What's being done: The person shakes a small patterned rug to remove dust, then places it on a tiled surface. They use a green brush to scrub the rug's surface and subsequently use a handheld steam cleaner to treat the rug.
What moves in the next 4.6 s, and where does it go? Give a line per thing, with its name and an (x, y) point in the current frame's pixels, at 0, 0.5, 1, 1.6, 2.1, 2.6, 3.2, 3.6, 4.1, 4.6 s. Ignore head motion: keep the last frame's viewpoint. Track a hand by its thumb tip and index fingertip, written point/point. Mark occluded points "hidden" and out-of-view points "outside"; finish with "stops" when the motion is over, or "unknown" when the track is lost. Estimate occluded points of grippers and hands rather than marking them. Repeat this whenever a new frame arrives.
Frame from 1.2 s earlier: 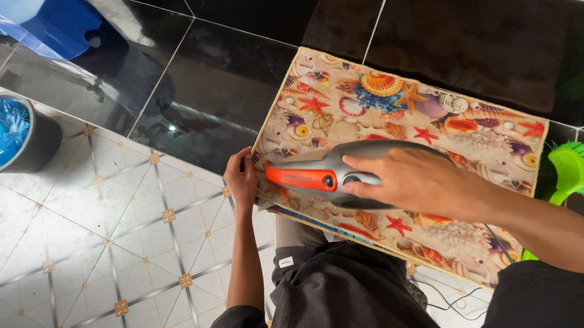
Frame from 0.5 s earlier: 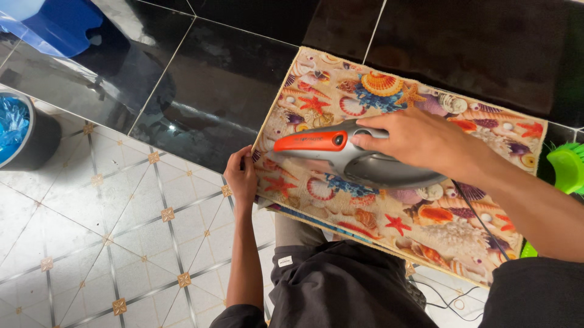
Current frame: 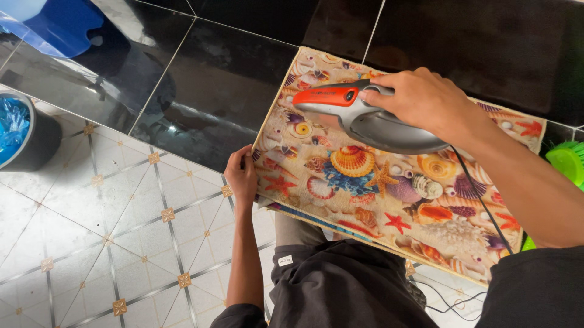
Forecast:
gray and orange handheld cleaner: (372, 117) (381, 110) (377, 128) (366, 124) (380, 125) (367, 127) (368, 122) (366, 129) (368, 142) (359, 141)
right hand: (365, 98)/(373, 88) (376, 88)/(379, 81) (379, 112)/(386, 100) (367, 107)/(375, 96) (382, 107)/(390, 97) (373, 111)/(382, 100) (377, 108)/(390, 117) (368, 119)/(393, 137) (367, 128)/(390, 143) (357, 131)/(384, 143)

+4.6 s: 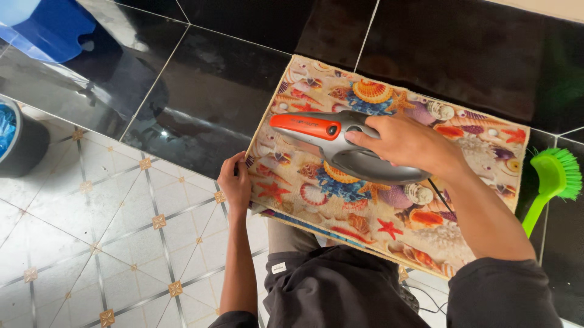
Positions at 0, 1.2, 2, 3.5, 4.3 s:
gray and orange handheld cleaner: (350, 146) (354, 177) (385, 110) (368, 158) (392, 95)
left hand: (241, 159)/(243, 153) (245, 157)/(245, 151) (258, 158)/(251, 151) stops
right hand: (348, 136)/(374, 148) (348, 169)/(369, 166) (381, 91)/(387, 87) (362, 138)/(362, 131) (389, 70)/(395, 71)

